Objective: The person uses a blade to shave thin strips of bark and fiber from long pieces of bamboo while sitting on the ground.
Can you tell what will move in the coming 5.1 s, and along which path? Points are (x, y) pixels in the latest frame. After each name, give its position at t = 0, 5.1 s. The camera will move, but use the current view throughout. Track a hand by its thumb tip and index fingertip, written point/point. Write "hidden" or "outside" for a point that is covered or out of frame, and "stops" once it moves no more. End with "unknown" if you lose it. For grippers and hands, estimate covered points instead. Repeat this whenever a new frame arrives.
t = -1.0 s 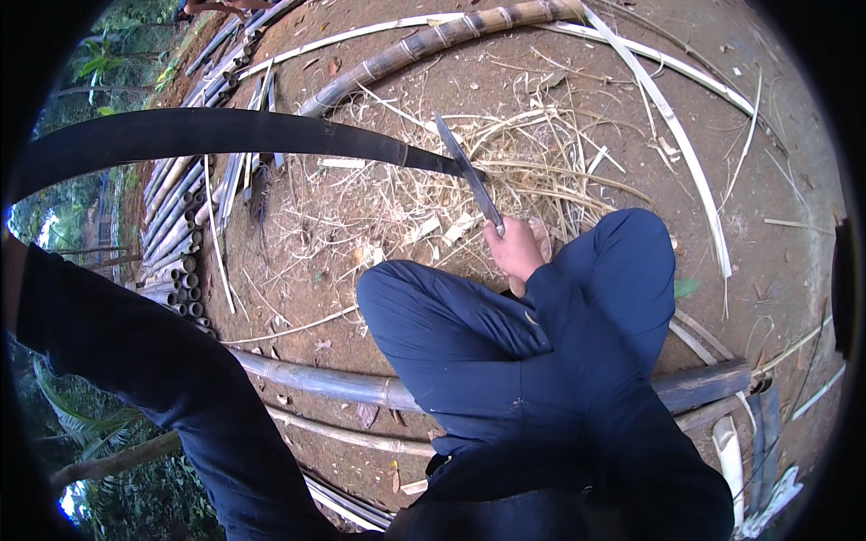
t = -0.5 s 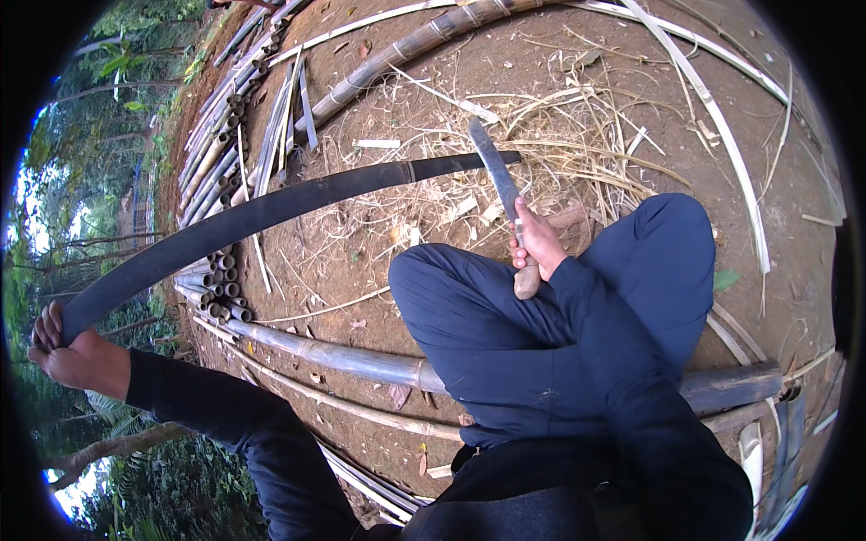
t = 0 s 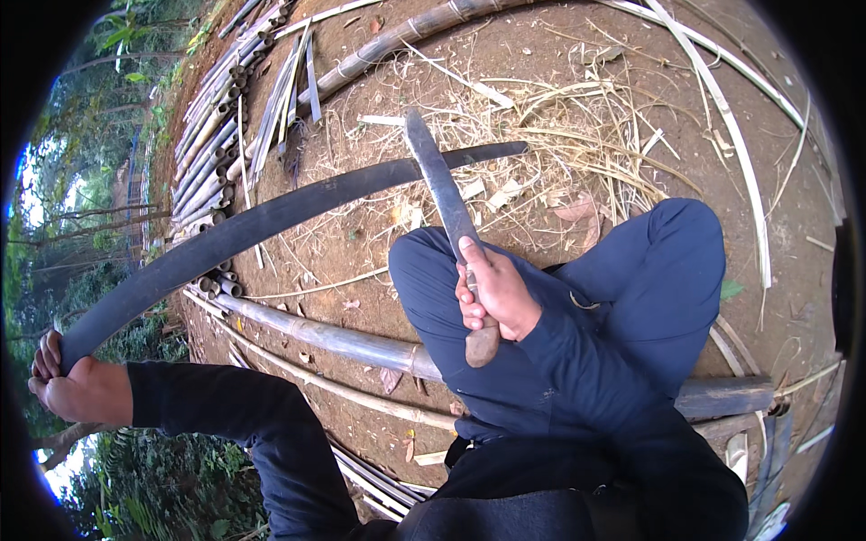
machete with wooden handle: (451, 216) (429, 191)
right hand: (475, 234)/(474, 268) (456, 234)/(463, 306)

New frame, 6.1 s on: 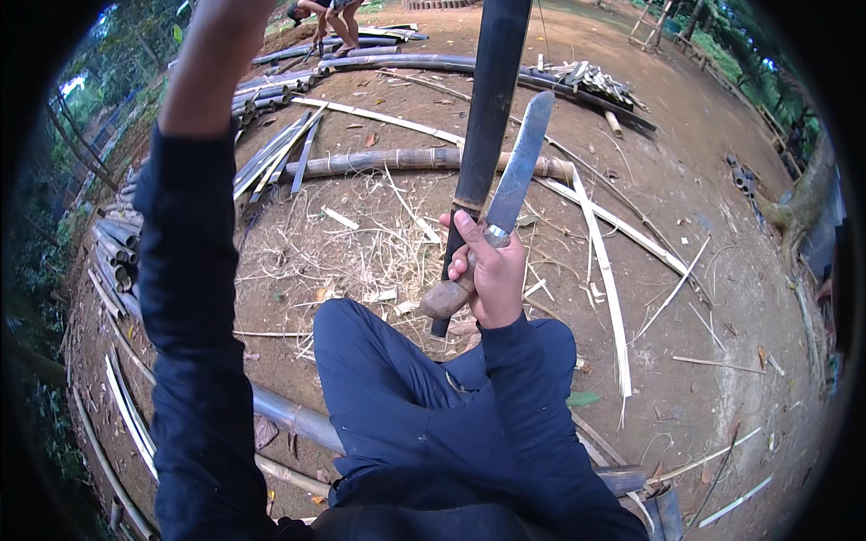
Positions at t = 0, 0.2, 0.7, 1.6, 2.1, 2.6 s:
machete with wooden handle: (503, 210) (496, 188) (465, 261) (417, 282) (436, 333) (548, 182)
dark-skinned bamboo slat: (487, 122) (487, 150) (440, 263) (369, 285) (314, 168) (404, 109)
right hand: (455, 210)/(451, 221) (471, 173)/(458, 185) (451, 262)/(438, 261) (422, 265)/(404, 289) (437, 363)/(442, 381) (489, 238)/(483, 252)

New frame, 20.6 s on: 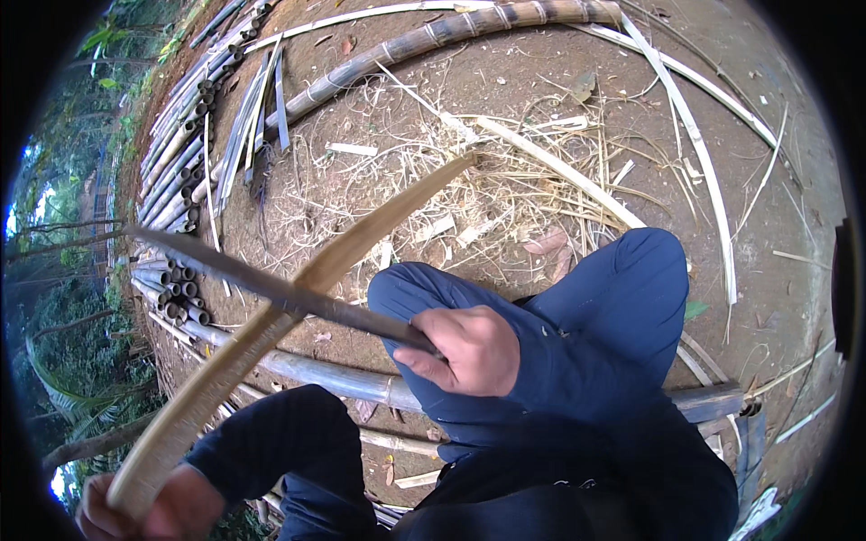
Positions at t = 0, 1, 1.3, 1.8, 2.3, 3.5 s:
machete with wooden handle: (318, 306) (347, 367) (326, 428) (404, 268) (353, 350) (485, 177)
dark-skinned bamboo slat: (300, 298) (356, 374) (352, 381) (346, 370) (343, 352) (343, 330)
right hand: (397, 358)/(426, 340) (447, 395)/(464, 384) (439, 419)/(457, 407) (454, 315)/(483, 318) (440, 347)/(463, 339) (503, 202)/(517, 219)

